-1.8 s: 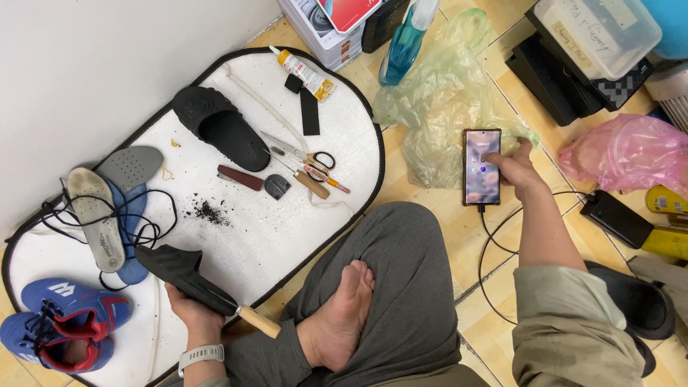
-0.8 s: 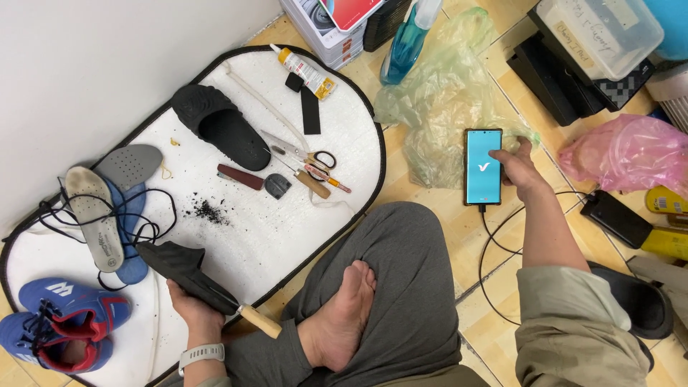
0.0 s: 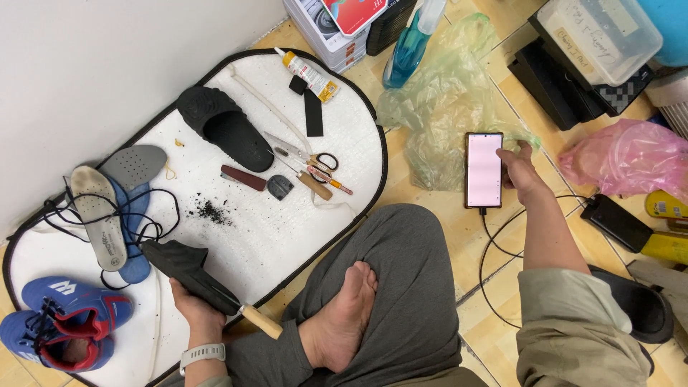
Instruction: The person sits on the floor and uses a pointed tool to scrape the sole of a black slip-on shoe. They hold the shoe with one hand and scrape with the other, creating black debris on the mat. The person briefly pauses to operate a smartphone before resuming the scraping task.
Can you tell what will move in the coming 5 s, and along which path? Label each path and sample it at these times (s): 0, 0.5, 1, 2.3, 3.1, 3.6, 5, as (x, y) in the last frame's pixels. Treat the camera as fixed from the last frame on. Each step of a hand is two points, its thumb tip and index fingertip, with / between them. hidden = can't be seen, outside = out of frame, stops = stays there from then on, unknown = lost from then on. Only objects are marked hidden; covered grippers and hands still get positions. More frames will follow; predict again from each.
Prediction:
right hand: (498, 149)/(519, 144) (487, 140)/(522, 144) (478, 137)/(527, 143) (506, 140)/(520, 142) (507, 142)/(519, 145) (504, 147)/(518, 144) (490, 154)/(517, 142)

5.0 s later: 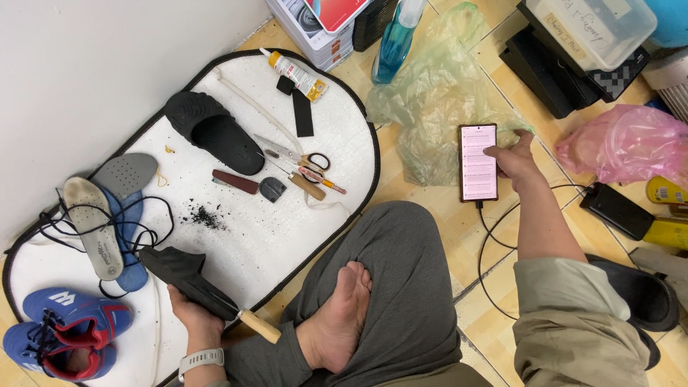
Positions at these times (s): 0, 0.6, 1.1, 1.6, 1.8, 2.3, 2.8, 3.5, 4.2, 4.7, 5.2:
black slip-on shoe: (187, 279) (186, 279) (186, 280) (186, 280) (184, 279) (184, 279) (175, 280) (145, 270) (139, 257) (138, 259) (130, 267)
pointed tool with light wooden handle: (246, 317) (246, 317) (246, 317) (246, 318) (245, 318) (245, 318) (240, 317) (220, 288) (219, 288) (213, 286) (208, 296)
left hand: (163, 279)/(189, 274) (164, 280)/(188, 274) (164, 280)/(188, 274) (163, 280)/(187, 275) (163, 283)/(187, 274) (164, 287)/(188, 274) (151, 291)/(183, 276) (133, 284)/(163, 258) (122, 271)/(159, 251) (126, 275)/(163, 255) (117, 275)/(153, 262)
right hand: (487, 147)/(515, 133) (498, 144)/(513, 134) (500, 141)/(515, 135) (501, 142)/(514, 135) (500, 142)/(514, 135) (499, 142)/(513, 134) (454, 168)/(471, 144) (234, 296)/(235, 277) (240, 305)/(238, 283) (235, 310)/(230, 287) (234, 318)/(227, 296)

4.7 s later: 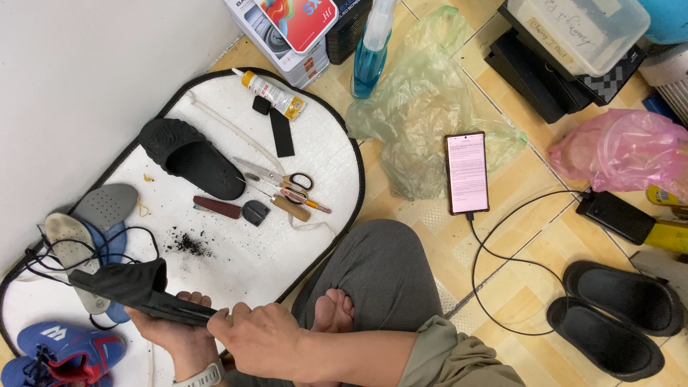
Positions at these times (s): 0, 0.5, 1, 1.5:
black slip-on shoe: (138, 290) (129, 300) (117, 312) (85, 352)
pointed tool with light wooden handle: (211, 317) (206, 327) (205, 334) (213, 295)
left hand: (126, 307)/(163, 284) (116, 309)/(152, 292) (105, 322)/(139, 307) (81, 358)/(111, 336)
right hand: (234, 340)/(228, 316) (233, 348)/(226, 326) (233, 356)/(224, 332) (223, 306)/(228, 300)

